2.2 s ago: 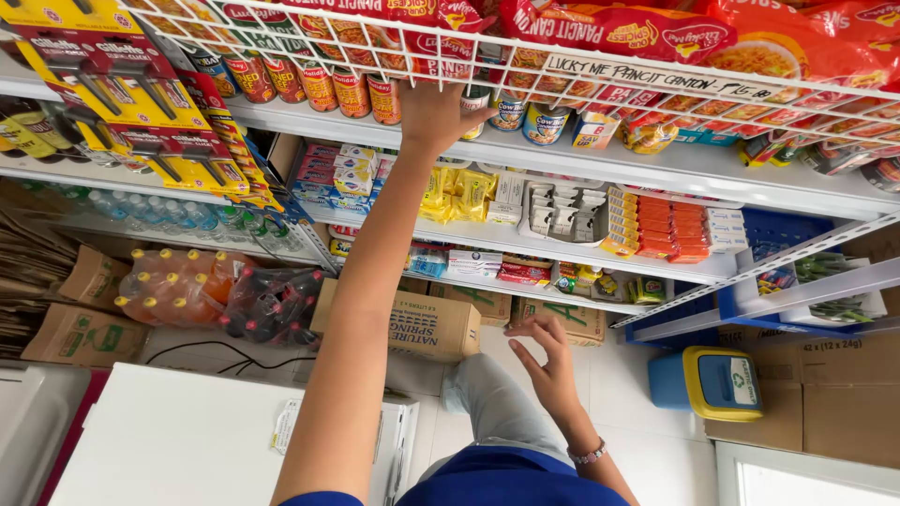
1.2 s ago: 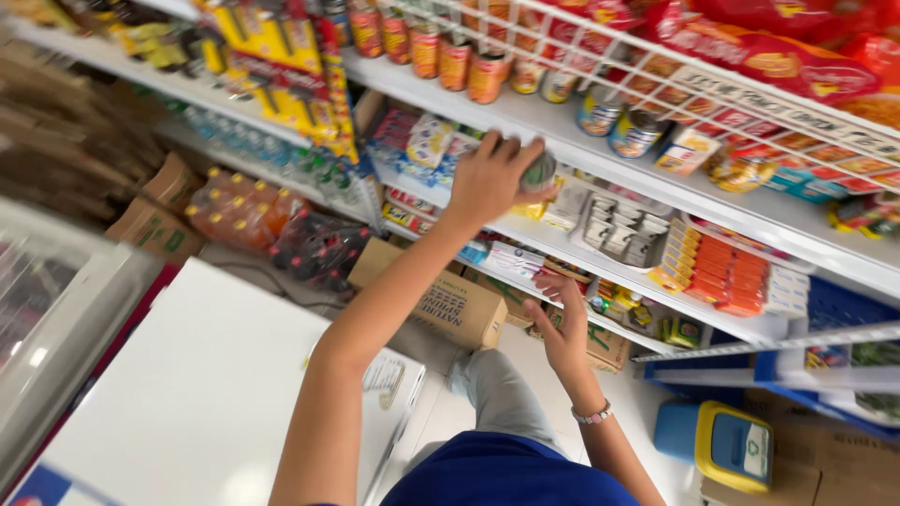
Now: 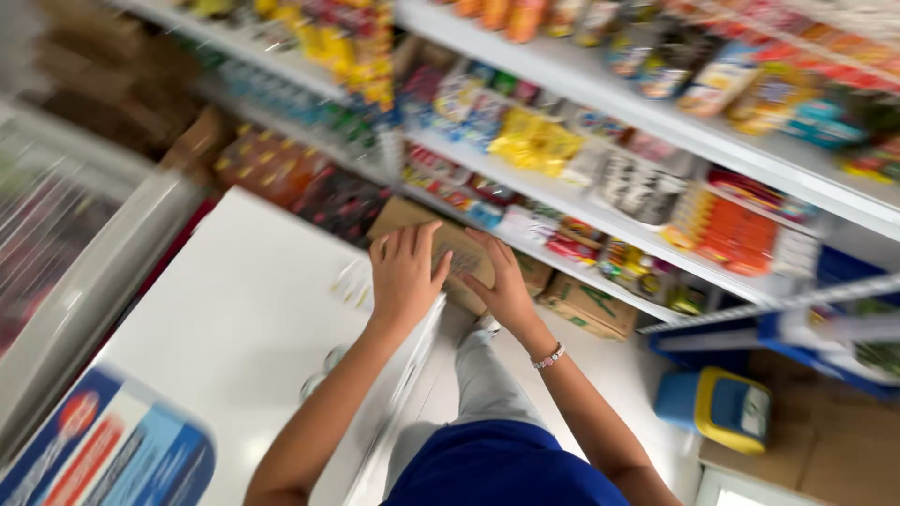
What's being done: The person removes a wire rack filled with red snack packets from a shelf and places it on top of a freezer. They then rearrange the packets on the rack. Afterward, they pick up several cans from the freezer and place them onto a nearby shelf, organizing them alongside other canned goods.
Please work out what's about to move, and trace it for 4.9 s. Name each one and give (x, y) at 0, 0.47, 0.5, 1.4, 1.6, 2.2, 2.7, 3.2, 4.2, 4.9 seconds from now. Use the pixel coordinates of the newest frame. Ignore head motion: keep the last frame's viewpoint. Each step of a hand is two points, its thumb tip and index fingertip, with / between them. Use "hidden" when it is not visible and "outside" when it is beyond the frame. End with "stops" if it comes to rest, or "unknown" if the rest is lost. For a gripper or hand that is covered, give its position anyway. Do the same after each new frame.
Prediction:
white wire rack of noodle packets: (802, 35) (802, 35) (802, 35) (802, 35) (802, 35) (802, 35) (802, 35) (802, 35) outside outside
small can with green lid: hidden hidden hidden hidden (540, 76) (306, 307) (289, 357) hidden hidden hidden
small can with silver lid: hidden hidden hidden (578, 51) (575, 67) (333, 293) (303, 341) hidden hidden hidden
left hand: (448, 256)/(435, 222) (570, 51)/(571, 16) (568, 42)/(565, 14) (557, 40)/(563, 18) (541, 103)/(542, 56) (320, 321)/(303, 293) (301, 361)/(281, 346) (399, 232)/(366, 194) outside outside
right hand: (458, 278)/(470, 231) (569, 86)/(589, 39) (569, 80)/(585, 38) (570, 54)/(590, 28) (560, 83)/(590, 36) (336, 310)/(326, 279) (311, 356)/(297, 332) (409, 259)/(414, 209) outside outside

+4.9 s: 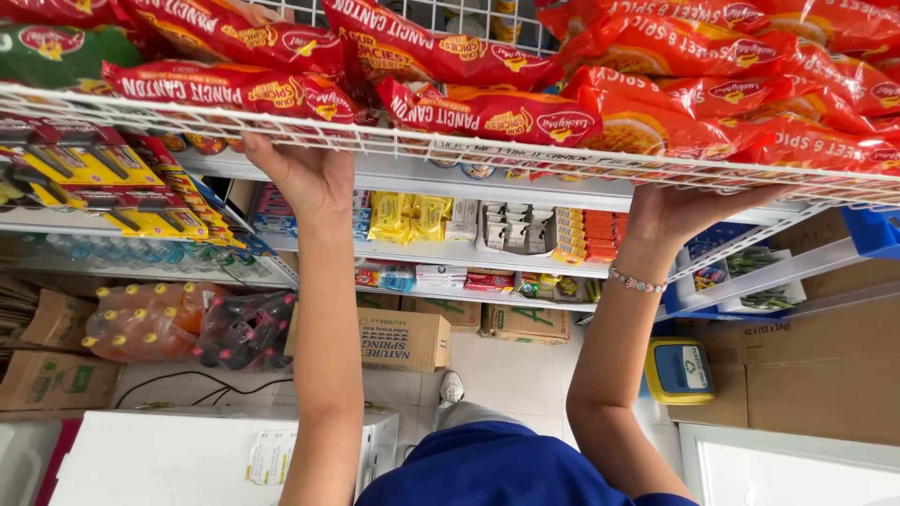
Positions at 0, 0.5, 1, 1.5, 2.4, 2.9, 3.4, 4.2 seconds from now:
white wire rack of noodle packets: (471, 98) (486, 104) (493, 104) (503, 111) (499, 104) (496, 93) (575, 82) (472, 102)
left hand: (249, 139)/(268, 81) (254, 159)/(268, 93) (254, 162)/(268, 101) (245, 192)/(257, 103) (233, 183)/(243, 99) (236, 178)/(240, 106) (222, 189)/(216, 92) (223, 198)/(214, 79)
right hand: (797, 202)/(769, 115) (781, 207)/(753, 121) (757, 193)/(740, 114) (751, 186)/(724, 103) (766, 183)/(747, 105) (775, 182)/(751, 104) (759, 166)/(728, 112) outside

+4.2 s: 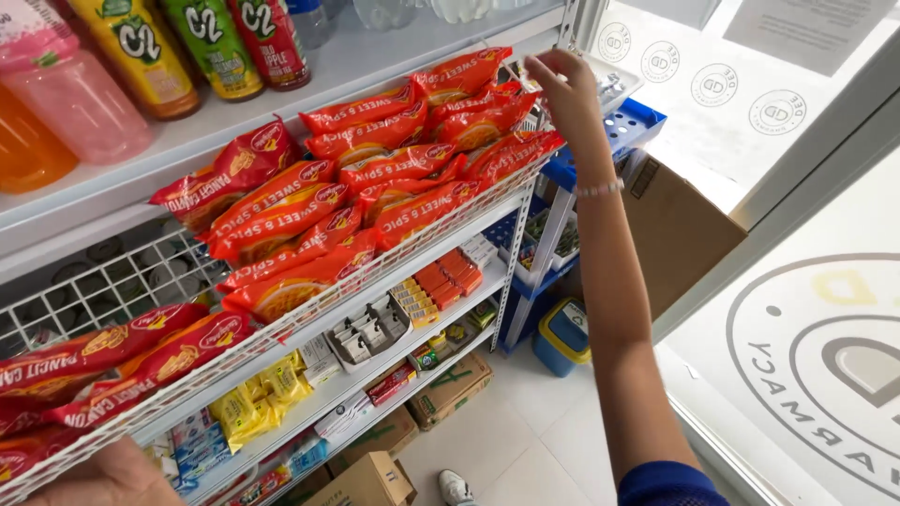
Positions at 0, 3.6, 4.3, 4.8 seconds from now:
white wire rack of noodle packets: (239, 267) outside outside outside
right hand: (536, 56)/(536, 65) (215, 314)/(235, 321) outside outside

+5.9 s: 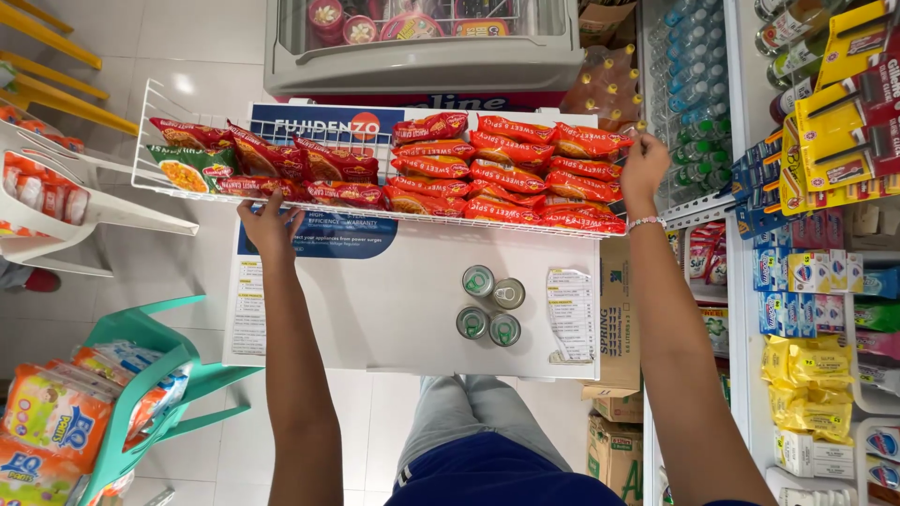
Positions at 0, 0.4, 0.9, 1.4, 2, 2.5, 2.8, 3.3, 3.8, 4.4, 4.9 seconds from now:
white wire rack of noodle packets: (382, 169) (378, 170) (390, 162) (401, 155) (387, 153) (382, 160) (376, 163) (378, 168) (376, 183) (379, 185) (384, 179)
orange sweet & spicy noodle packet: (515, 131) (515, 131) (535, 80) (547, 83) (537, 98) (530, 98) (533, 98) (540, 105) (519, 142) (507, 157) (514, 154)
left hand: (278, 191)/(258, 192) (372, 144)/(360, 127) (523, 120)/(518, 84) (508, 139)/(516, 103) (531, 131)/(528, 117) (535, 139)/(515, 74) (535, 139)/(519, 86) (522, 149)/(529, 106) (502, 175)/(513, 136) (525, 151)/(504, 137) (521, 152)/(510, 135)
right hand: (634, 129)/(632, 148) (631, 131)/(634, 153) (642, 122)/(643, 127) (640, 118)/(652, 122) (571, 141)/(577, 124) (566, 140)/(572, 126) (563, 137)/(570, 126) (567, 132)/(580, 115) (554, 165)/(564, 135) (586, 140)/(595, 126) (591, 144)/(607, 150)

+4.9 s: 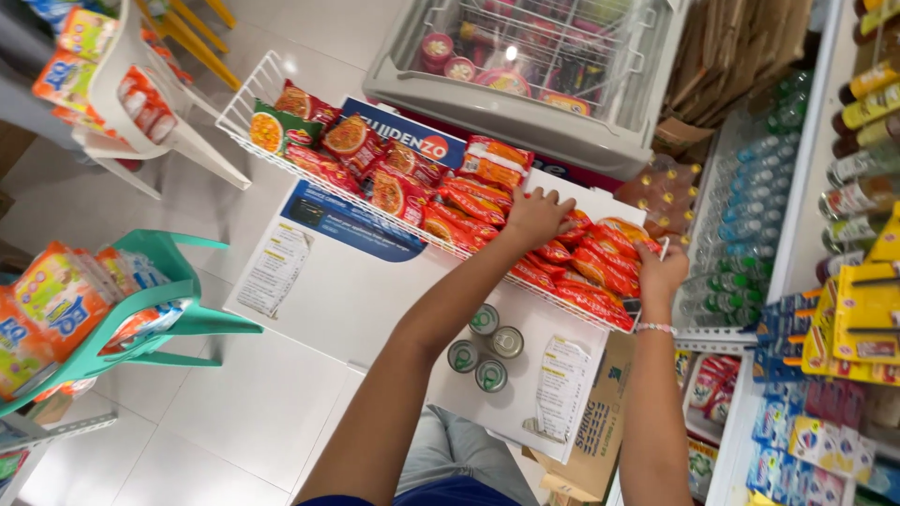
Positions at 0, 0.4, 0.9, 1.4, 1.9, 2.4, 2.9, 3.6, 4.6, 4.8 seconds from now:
white wire rack of noodle packets: (436, 194) (430, 186) (423, 191) (430, 174) (440, 165) stops
orange sweet & spicy noodle packet: (570, 225) (568, 205) (565, 191) (572, 195) (576, 197) (568, 206) (571, 212) (569, 227) (567, 230) (579, 232)
left hand: (573, 223)/(569, 202) (576, 220)/(570, 196) (570, 233)/(566, 202) (568, 237)/(573, 210) (588, 225)/(592, 196) (582, 235)/(584, 205) (583, 243)/(594, 198) (594, 251)/(596, 203) (557, 221)/(558, 212) (574, 201)/(574, 194)
right hand: (640, 241)/(653, 252) (647, 235)/(664, 245) (654, 230)/(672, 251) (665, 239)/(676, 268) (674, 259)/(668, 285) (668, 251)/(695, 261) (600, 252)/(620, 222) (594, 249)/(617, 218) (560, 264)/(603, 216) (552, 274)/(599, 215)

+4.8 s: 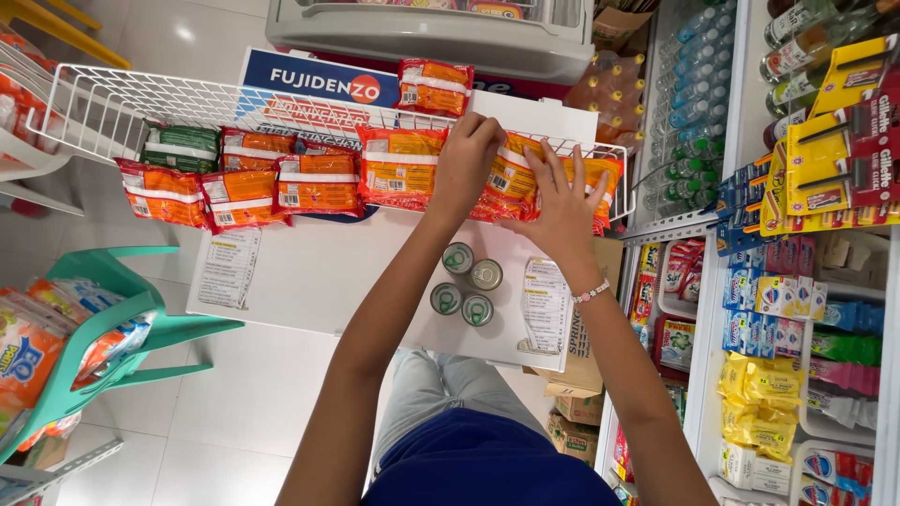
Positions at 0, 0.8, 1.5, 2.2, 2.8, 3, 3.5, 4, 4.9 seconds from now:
white wire rack of noodle packets: (345, 146) (345, 146) (345, 146) (345, 146) (345, 146) (353, 135) (382, 138) (388, 134) (388, 128)
orange sweet & spicy noodle packet: (512, 174) (499, 170) (503, 177) (505, 174) (510, 181) (510, 183) (530, 190) (536, 179) (515, 187)
red pancit canton packet: (318, 183) (298, 206) (262, 162) (262, 162) (262, 162) (262, 162) (262, 162) (262, 162) (288, 130)
red pancit canton packet: (242, 198) (242, 198) (232, 207) (253, 180) (269, 132) (267, 129) (287, 128) stops
red pancit canton packet: (163, 194) (163, 194) (163, 194) (163, 194) (163, 194) (163, 194) (163, 194) (174, 165) (120, 100)
left hand: (498, 141)/(497, 134) (338, 242)/(316, 215) (296, 223)/(255, 195) (275, 194)/(241, 178) (288, 167)/(255, 138) (297, 175)/(247, 132) (280, 192)/(259, 149) (257, 187)/(247, 148) (216, 144)/(221, 112)
right hand: (495, 225)/(527, 151) (503, 213)/(525, 150) (500, 220)/(525, 157) (508, 220)/(526, 159) (510, 226)/(537, 167) (508, 228)/(539, 165) (518, 228)/(545, 165) (523, 218)/(550, 152) (343, 166)/(335, 110)

